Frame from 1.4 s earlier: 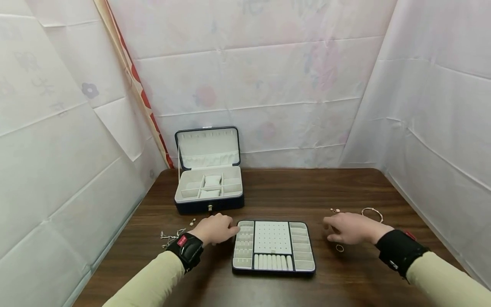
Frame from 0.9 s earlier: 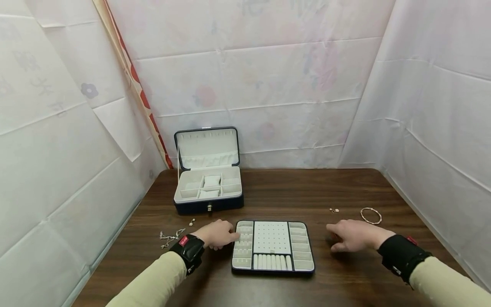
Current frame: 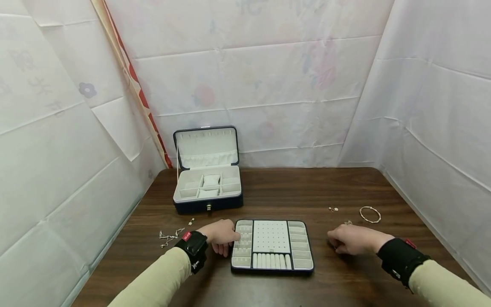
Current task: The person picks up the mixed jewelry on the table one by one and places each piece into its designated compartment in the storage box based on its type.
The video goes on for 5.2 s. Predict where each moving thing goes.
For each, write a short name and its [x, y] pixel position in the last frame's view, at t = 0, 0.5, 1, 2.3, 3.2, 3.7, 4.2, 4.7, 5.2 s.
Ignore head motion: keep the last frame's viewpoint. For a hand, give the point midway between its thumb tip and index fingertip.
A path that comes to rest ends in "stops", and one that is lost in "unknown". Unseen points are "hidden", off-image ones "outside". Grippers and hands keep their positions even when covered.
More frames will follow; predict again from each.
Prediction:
right hand: [330, 252] [332, 251] [327, 242] [305, 226] [290, 231] [284, 239] [283, 247] [282, 252] [282, 253]

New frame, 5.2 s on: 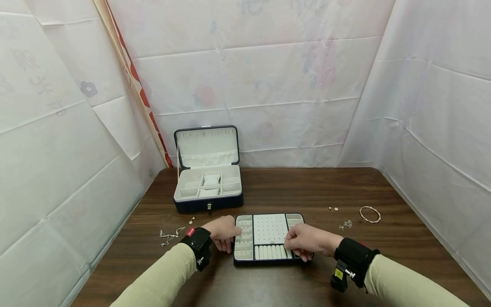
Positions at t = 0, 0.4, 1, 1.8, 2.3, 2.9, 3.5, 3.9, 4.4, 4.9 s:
right hand: [282, 252] [283, 254] [279, 253] [279, 253] [279, 252] [280, 252] [280, 249] [298, 228] [317, 216] [326, 214]

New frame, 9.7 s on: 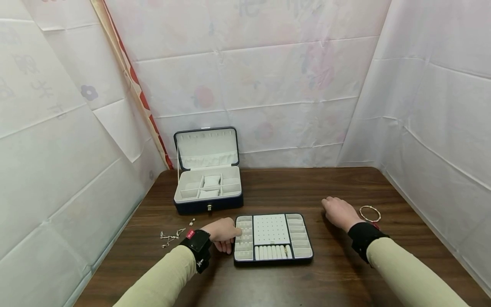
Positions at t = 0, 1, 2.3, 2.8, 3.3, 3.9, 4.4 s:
small pearl drop earring: hidden [317, 203] [302, 202] [299, 207] [295, 210] [290, 215] [289, 218]
right hand: [322, 210] [313, 200] [296, 198] [291, 201] [288, 203] [284, 210] [283, 214]

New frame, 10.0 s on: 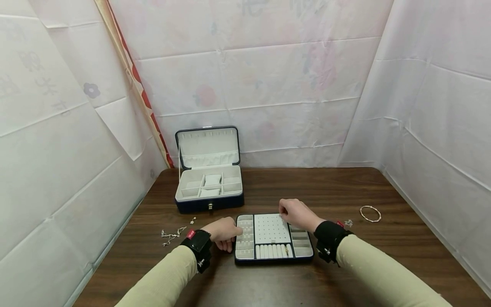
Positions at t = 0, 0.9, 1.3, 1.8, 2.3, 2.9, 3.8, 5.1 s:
right hand: [275, 216] [274, 217] [273, 217] [274, 216] [274, 216] [289, 211] [311, 209] [304, 226]

